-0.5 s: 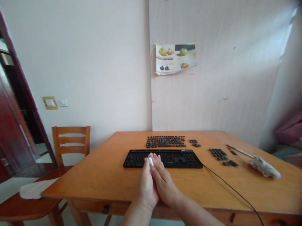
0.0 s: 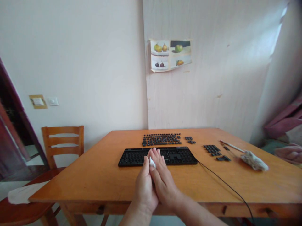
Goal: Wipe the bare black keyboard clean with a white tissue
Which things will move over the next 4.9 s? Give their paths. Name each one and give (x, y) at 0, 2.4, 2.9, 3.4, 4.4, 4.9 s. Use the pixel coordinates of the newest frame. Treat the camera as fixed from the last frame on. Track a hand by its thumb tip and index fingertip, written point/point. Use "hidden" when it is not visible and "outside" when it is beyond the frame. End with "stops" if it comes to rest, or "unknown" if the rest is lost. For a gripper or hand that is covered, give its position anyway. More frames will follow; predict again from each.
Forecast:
crumpled white tissue: (152, 163) hidden hidden hidden (158, 184) hidden
left hand: (148, 159)/(152, 150) (162, 174)/(167, 160) (156, 172)/(167, 162) (155, 171)/(164, 160) (155, 169)/(165, 164) unknown
right hand: (152, 169)/(150, 153) (157, 202)/(161, 162) (149, 221)/(151, 172) (145, 225)/(147, 173) (159, 193)/(156, 169) (154, 212)/(154, 173)

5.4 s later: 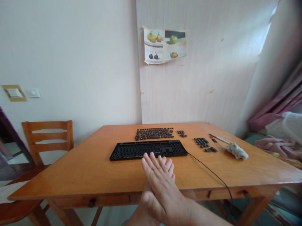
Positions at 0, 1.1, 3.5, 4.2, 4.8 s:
crumpled white tissue: hidden (159, 168) (179, 137) (178, 141) (172, 141)
left hand: (151, 166)/(164, 158) (159, 167)/(157, 158) (112, 141)/(112, 142) (117, 142)/(117, 145) (118, 143)/(118, 146)

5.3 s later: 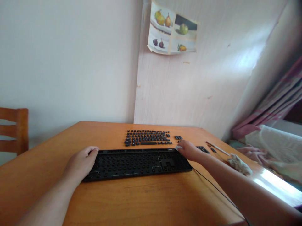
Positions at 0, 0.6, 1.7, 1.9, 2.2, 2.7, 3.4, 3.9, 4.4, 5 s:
crumpled white tissue: (179, 148) (161, 148) (135, 148) (129, 148) (118, 149) (100, 152) (129, 152) (137, 152) (154, 151) (171, 150)
left hand: (98, 149)/(99, 151) (97, 148)/(99, 148) (85, 142)/(94, 148) (83, 142)/(93, 148) (82, 142)/(93, 147) (83, 142)/(94, 147) (98, 153)/(104, 152) (98, 153)/(103, 151) stops
right hand: (179, 149)/(179, 152) (162, 149)/(162, 153) (136, 149)/(137, 152) (131, 149)/(131, 153) (118, 150)/(120, 152) (102, 153)/(103, 154) (131, 152)/(128, 155) (141, 153)/(137, 153) (156, 151)/(153, 153) (174, 151)/(170, 151)

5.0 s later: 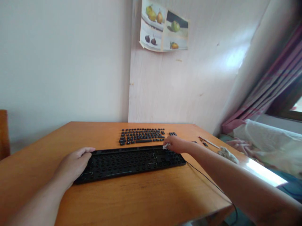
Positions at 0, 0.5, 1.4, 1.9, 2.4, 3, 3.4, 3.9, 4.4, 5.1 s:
crumpled white tissue: (166, 146) (175, 145) (180, 151) (184, 159) (167, 153) (162, 160) (161, 159) (160, 154) (149, 152) (146, 153)
right hand: (169, 147)/(164, 148) (178, 146)/(174, 146) (182, 153)/(179, 153) (187, 161)/(182, 161) (170, 156)/(166, 155) (164, 159)/(160, 161) (164, 159)/(160, 160) (162, 154)/(158, 156) (154, 151)/(149, 152) (150, 152)/(146, 153)

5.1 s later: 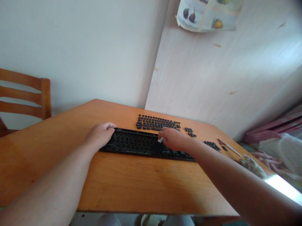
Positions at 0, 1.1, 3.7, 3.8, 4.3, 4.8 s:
crumpled white tissue: (161, 140) (162, 153) (123, 139) (127, 136) (136, 133) (132, 133)
right hand: (166, 140)/(160, 140) (168, 153)/(163, 155) (124, 143)/(123, 141) (127, 139)/(127, 136) (137, 134)/(139, 131) (132, 135)/(130, 130)

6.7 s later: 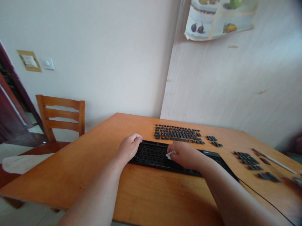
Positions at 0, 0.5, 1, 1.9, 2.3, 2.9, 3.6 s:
crumpled white tissue: (169, 155) (175, 150) (183, 150) (204, 173) (201, 173) (199, 175) (250, 177)
left hand: (140, 138)/(143, 141) (141, 138)/(143, 140) (141, 138)/(142, 140) (141, 138)/(142, 140) (142, 138)/(142, 140) (138, 136)/(140, 138) (136, 135)/(136, 138)
right hand: (172, 155)/(168, 156) (179, 151)/(174, 151) (187, 152)/(183, 152) (209, 175)/(195, 164) (206, 175)/(192, 165) (199, 174)/(193, 163) (251, 176)/(246, 172)

